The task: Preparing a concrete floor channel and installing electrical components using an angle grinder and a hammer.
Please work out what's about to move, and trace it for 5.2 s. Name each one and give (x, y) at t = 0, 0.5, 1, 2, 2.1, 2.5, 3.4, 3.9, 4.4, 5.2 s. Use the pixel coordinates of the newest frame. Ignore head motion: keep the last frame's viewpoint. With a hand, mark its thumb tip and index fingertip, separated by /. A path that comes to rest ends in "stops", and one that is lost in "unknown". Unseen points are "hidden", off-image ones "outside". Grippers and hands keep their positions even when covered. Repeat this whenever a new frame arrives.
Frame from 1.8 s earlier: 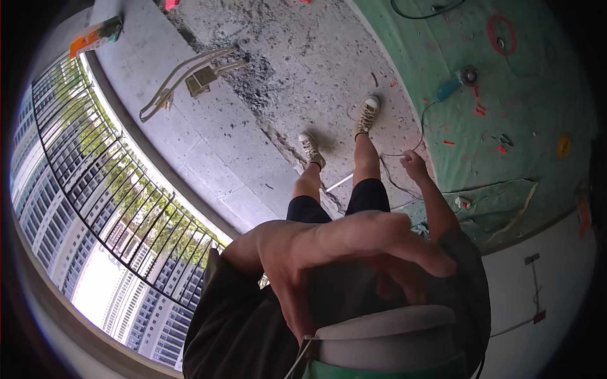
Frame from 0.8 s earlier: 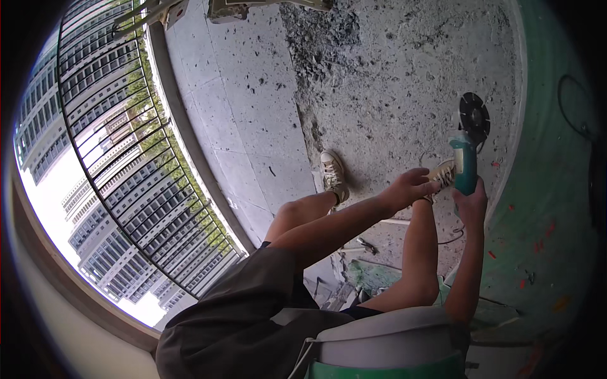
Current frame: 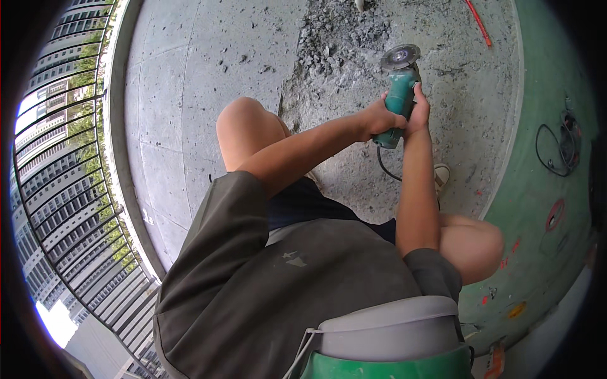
teal corded angle grinder: (398, 95) (364, 101) (359, 100) (361, 99) (361, 99) (362, 99) stops
left hand: (410, 123)/(401, 103) (373, 125)/(370, 119) (365, 125)/(360, 120) (360, 123)/(356, 118) stops
right hand: (419, 82)/(394, 84) (370, 90)/(365, 95) (363, 91)/(360, 95) stops

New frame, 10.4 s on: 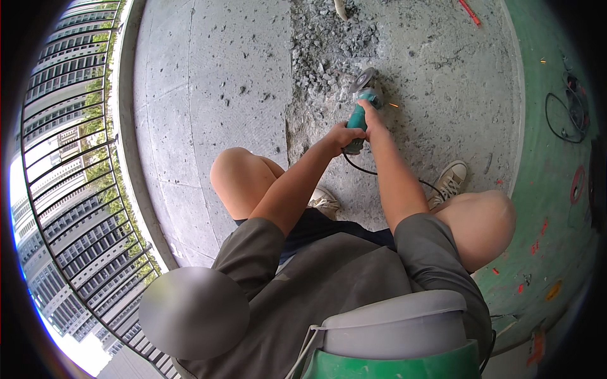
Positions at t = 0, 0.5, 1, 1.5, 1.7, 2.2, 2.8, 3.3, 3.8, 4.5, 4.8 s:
teal corded angle grinder: (361, 110) (361, 110) (361, 110) (360, 110) (360, 110) (360, 110) (360, 110) (360, 110) (385, 109) (433, 97) (491, 101)
left hand: (365, 134)/(361, 131) (365, 134)/(361, 130) (364, 134)/(362, 130) (365, 133)/(361, 130) (365, 133)/(361, 130) (365, 133)/(361, 130) (365, 133)/(361, 130) (364, 134)/(362, 130) (383, 139)/(378, 130) (434, 149)/(424, 128) (491, 174)/(491, 133)
right hand: (359, 101)/(359, 109) (360, 102)/(360, 109) (359, 101)/(359, 108) (359, 101)/(359, 108) (360, 101)/(358, 108) (360, 100)/(358, 108) (359, 101)/(358, 109) (359, 101)/(358, 109) (391, 97)/(382, 104) (423, 103)/(426, 106) (476, 115)/(477, 118)

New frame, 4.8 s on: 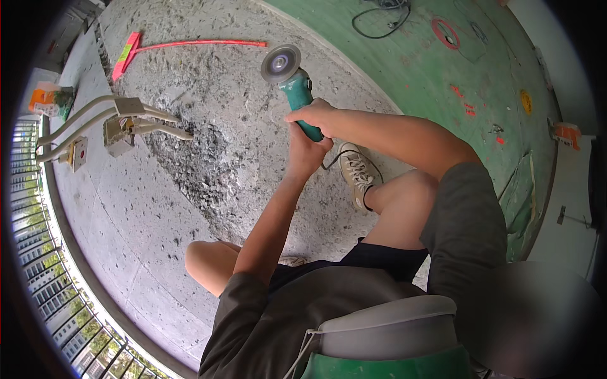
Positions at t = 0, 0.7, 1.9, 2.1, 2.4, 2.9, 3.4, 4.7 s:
teal corded angle grinder: (298, 93) (416, 71) (409, 80) (409, 80) (409, 80) (409, 80) hidden hidden
claw hammer with pale handle: hidden hidden hidden (397, 311) (397, 311) (397, 311) (397, 311) (405, 327)
left hand: (332, 136)/(306, 115) (283, 148)/(280, 143) (290, 234)/(295, 231) (314, 283)/(316, 279) (388, 304)/(391, 285) (382, 364)/(387, 353) (380, 335)/(379, 330) (369, 376)/(360, 360)
right hand: (291, 117)/(299, 115) (412, 68)/(412, 73) (416, 192)/(419, 191) (435, 294)/(432, 300) (412, 378)/(408, 378) outside (399, 359)/(396, 357) (402, 318)/(403, 318)

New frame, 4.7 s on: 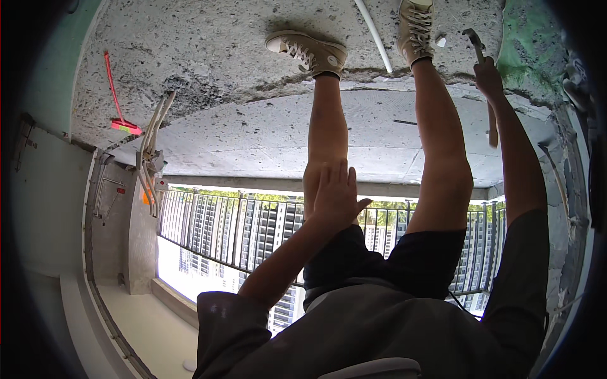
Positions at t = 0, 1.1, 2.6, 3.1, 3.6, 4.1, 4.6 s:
claw hammer with pale handle: (487, 81) (502, 194) hidden (80, 184) (104, 189) (145, 141) (202, 149)
left hand: (368, 198)/(356, 172) outside (190, 369)/(170, 351) (182, 254)/(183, 246) (104, 223)/(104, 218) (121, 154)/(123, 149) (129, 120)/(132, 116)
right hand: (477, 64)/(481, 63) (497, 185)/(502, 185) (37, 151)/(30, 144) (72, 189)/(69, 183) (95, 199)/(94, 193) (135, 155)/(131, 153) (190, 143)/(193, 140)

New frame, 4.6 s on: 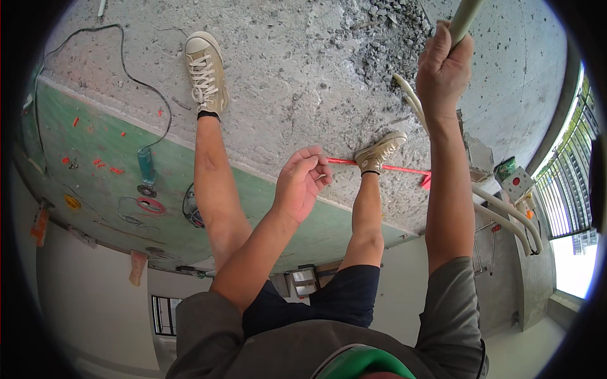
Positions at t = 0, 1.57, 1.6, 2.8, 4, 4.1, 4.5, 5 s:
claw hammer with pale handle: (462, 21) (398, 25) (404, 11) (411, 28) outside hidden outside (410, 27)
left hand: (315, 160)/(318, 151) (311, 145)/(315, 138) (309, 144)/(313, 137) (304, 137)/(309, 130) (302, 137)/(306, 131) (306, 138)/(310, 131) (303, 137)/(307, 131) (297, 133)/(301, 124)
right hand: (434, 41)/(436, 37) (396, 57)/(399, 69) (407, 47)/(409, 59) (408, 48)/(408, 64) (452, 23)/(445, 37) outside/(485, 11) (421, 29)/(420, 46) (404, 48)/(404, 62)

